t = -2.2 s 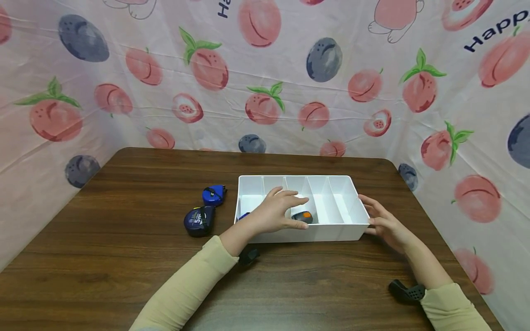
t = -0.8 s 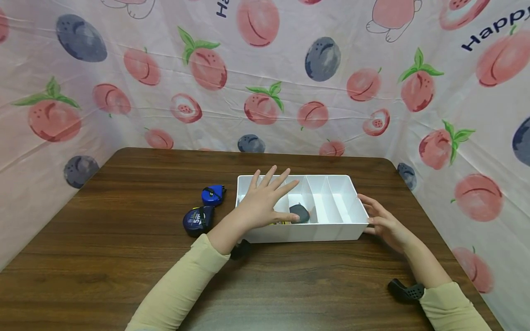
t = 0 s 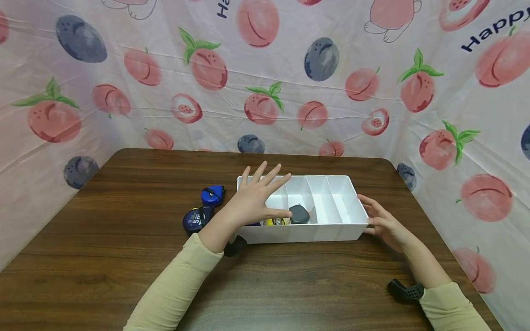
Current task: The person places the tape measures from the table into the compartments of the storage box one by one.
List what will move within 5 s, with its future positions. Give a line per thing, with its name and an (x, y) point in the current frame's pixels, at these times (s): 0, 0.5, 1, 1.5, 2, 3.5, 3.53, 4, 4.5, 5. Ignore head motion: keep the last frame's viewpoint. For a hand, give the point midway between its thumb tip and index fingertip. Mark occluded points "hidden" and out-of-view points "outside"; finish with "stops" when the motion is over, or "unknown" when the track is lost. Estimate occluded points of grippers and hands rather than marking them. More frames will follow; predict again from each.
left hand: (282, 194) (274, 193) (261, 193) (248, 193) unknown

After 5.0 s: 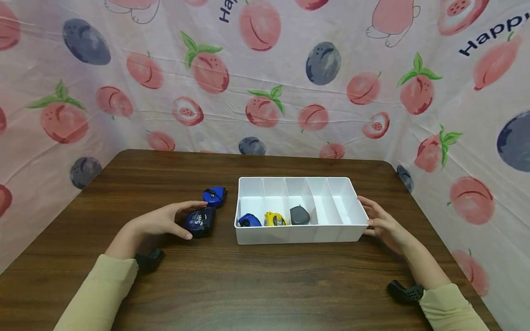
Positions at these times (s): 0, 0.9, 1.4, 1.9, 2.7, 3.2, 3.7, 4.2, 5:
dark navy 5m tape measure: (200, 222) (199, 223) (199, 221) (197, 216) (196, 209) (196, 207) (196, 204) (197, 201) (207, 193)
left hand: (193, 218) (194, 219) (194, 218) (194, 214) (193, 208) (193, 207) (193, 204) (195, 200) (203, 192)

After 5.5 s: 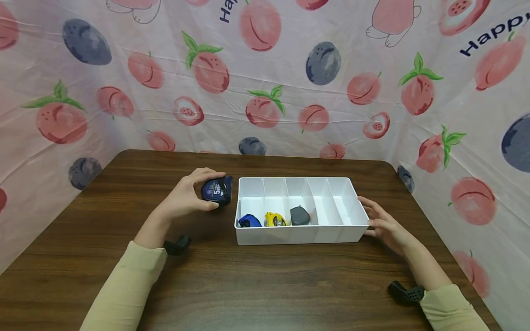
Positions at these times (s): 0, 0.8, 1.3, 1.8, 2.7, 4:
dark navy 5m tape measure: (217, 191) (237, 187) (250, 188) (267, 187) (294, 186) (319, 202)
left hand: (214, 189) (233, 186) (247, 187) (263, 185) (290, 184) (314, 200)

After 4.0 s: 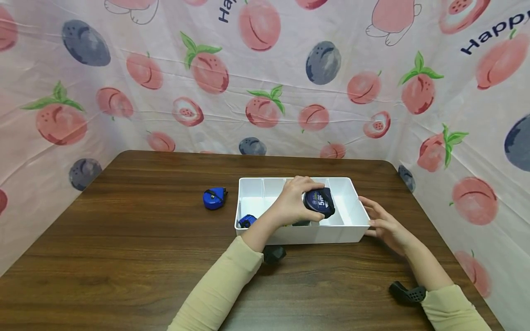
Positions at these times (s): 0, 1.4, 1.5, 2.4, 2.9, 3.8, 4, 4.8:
dark navy 5m tape measure: (319, 202) (326, 208) (325, 208) (327, 207) (328, 209) (329, 211) (327, 214) (323, 213)
left hand: (314, 201) (319, 207) (319, 207) (323, 207) stops

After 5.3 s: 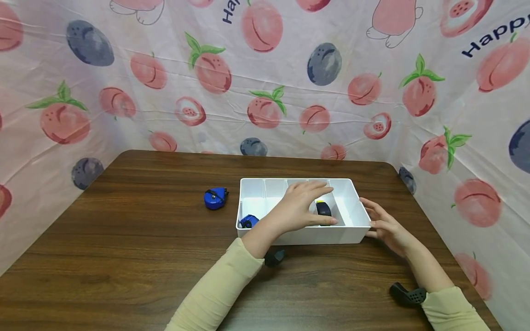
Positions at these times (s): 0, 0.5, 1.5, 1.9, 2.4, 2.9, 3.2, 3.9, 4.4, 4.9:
left hand: (325, 204) (316, 201) (275, 199) unknown

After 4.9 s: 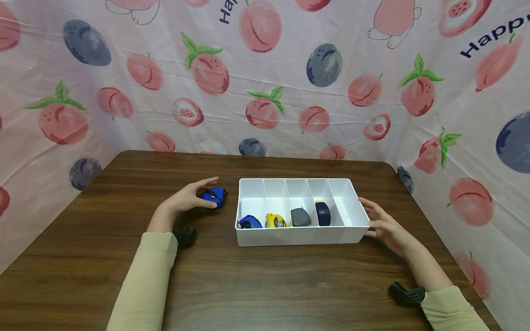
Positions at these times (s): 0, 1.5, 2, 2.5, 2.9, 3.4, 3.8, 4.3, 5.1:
blue tape measure with black strap: (214, 197) (211, 195) (213, 188) (216, 184) (218, 183) (224, 181) (231, 180) (245, 182) (266, 189)
left hand: (209, 191) (208, 193) (211, 186) (214, 182) (216, 180) (222, 180) (230, 178) (244, 181) (266, 187)

